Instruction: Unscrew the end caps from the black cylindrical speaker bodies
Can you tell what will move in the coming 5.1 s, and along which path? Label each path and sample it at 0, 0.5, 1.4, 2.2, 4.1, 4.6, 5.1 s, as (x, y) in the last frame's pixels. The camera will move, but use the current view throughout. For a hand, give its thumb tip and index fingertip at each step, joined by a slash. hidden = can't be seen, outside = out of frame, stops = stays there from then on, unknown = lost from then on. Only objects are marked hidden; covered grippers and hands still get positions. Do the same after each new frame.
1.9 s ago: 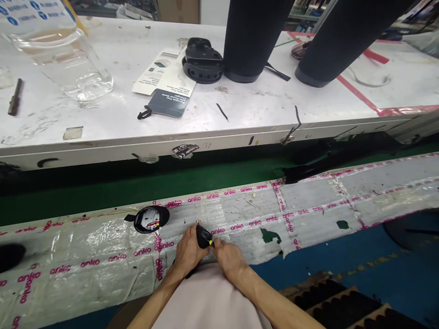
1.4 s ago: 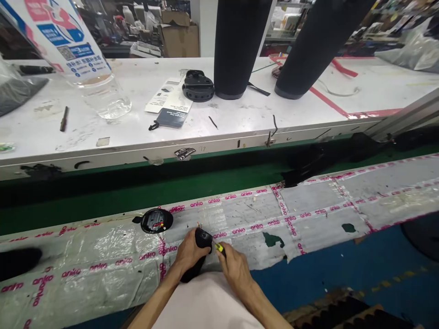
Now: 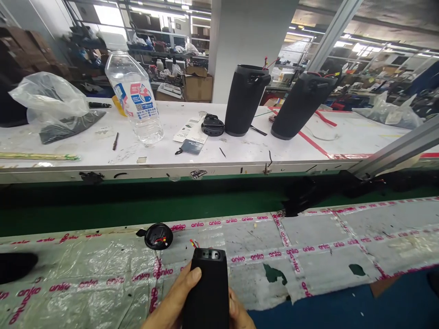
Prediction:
black cylindrical speaker body: (207, 292) (203, 296) (200, 301) (196, 245) (180, 238) stops
black cylindrical speaker body: hidden hidden hidden hidden hidden (195, 286) (215, 272)
yellow and black utility knife: (226, 292) (225, 299) (224, 301) (234, 284) hidden hidden (250, 288)
left hand: (200, 265)/(213, 262) (214, 281)/(197, 246) (206, 270)/(208, 253) (206, 258)/(197, 226) unknown
right hand: (229, 298)/(208, 281) (221, 288)/(214, 276) (221, 276)/(213, 268) (231, 272)/(230, 272) unknown

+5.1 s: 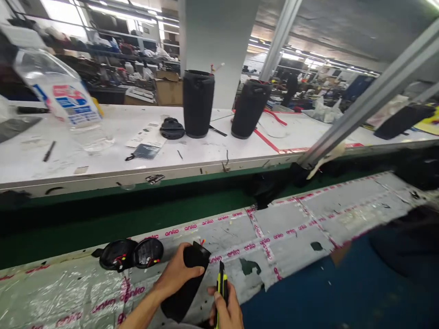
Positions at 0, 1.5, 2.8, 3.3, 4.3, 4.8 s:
black cylindrical speaker body: (185, 281) (193, 280) (196, 279) (200, 283) (197, 276) (197, 278)
yellow and black utility knife: (222, 290) (209, 277) (210, 271) (215, 289) (213, 284) (213, 282)
left hand: (202, 266)/(193, 247) (203, 268)/(192, 252) (203, 274)/(194, 251) (207, 282)/(200, 258) (199, 279)/(198, 253) (200, 282)/(199, 254)
right hand: (214, 288)/(217, 280) (210, 285)/(209, 276) (212, 279)/(212, 278) (219, 304)/(215, 302) (215, 290)/(215, 288) (215, 288)/(214, 285)

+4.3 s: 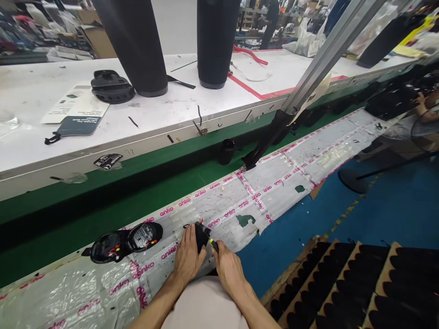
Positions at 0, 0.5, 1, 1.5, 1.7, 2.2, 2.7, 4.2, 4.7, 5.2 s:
right hand: (216, 250)/(216, 247) (216, 248)/(215, 245) (217, 249)/(216, 245) (217, 249)/(216, 245) (217, 249)/(216, 245) (217, 248)/(217, 246) (218, 250)/(219, 250) (225, 252)/(219, 248) (219, 251)/(218, 250) (222, 257)/(222, 256)

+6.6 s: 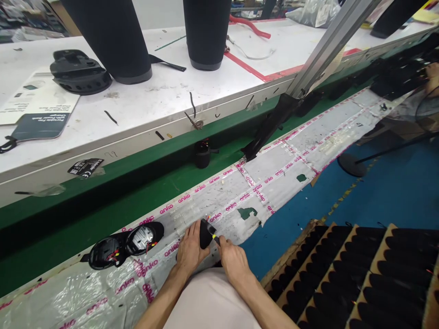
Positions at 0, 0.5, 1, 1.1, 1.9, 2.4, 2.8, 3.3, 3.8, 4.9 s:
yellow and black utility knife: (216, 239) (216, 237) (210, 229) (209, 228) (216, 233) (212, 234) (213, 236) (211, 233) (219, 231) (222, 245)
right hand: (220, 244)/(220, 244) (220, 242)/(220, 240) (214, 234)/(215, 232) (213, 233)/(214, 230) (216, 236)/(217, 236) (215, 239)/(216, 239) (216, 240)/(217, 239) (215, 237)/(215, 235) (217, 233)/(216, 231) (224, 250)/(221, 244)

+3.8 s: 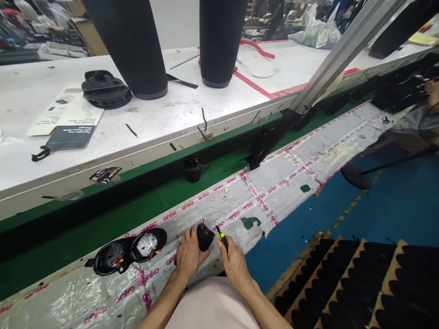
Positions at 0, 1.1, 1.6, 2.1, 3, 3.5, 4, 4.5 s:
yellow and black utility knife: (223, 239) (225, 254) (218, 249) (217, 249) (216, 246) (215, 247) (221, 249) (221, 245)
right hand: (221, 242)/(220, 239) (228, 260)/(224, 253) (222, 257)/(219, 250) (225, 258)/(220, 250) (226, 255)/(222, 251) (223, 252)/(220, 249) (223, 253)/(221, 250) (224, 251)/(224, 248)

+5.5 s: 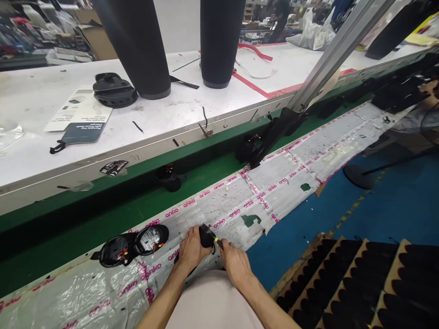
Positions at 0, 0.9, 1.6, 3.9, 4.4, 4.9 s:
black cylindrical speaker body: (201, 241) (201, 239) (199, 243) (70, 316) (88, 290) (66, 301)
yellow and black utility knife: (219, 242) (217, 237) (217, 238) hidden (156, 207) (155, 196)
left hand: (207, 247)/(201, 230) (208, 243)/(199, 224) (207, 243)/(199, 225) (86, 310)/(47, 317) (97, 289)/(62, 293) (78, 328)/outside

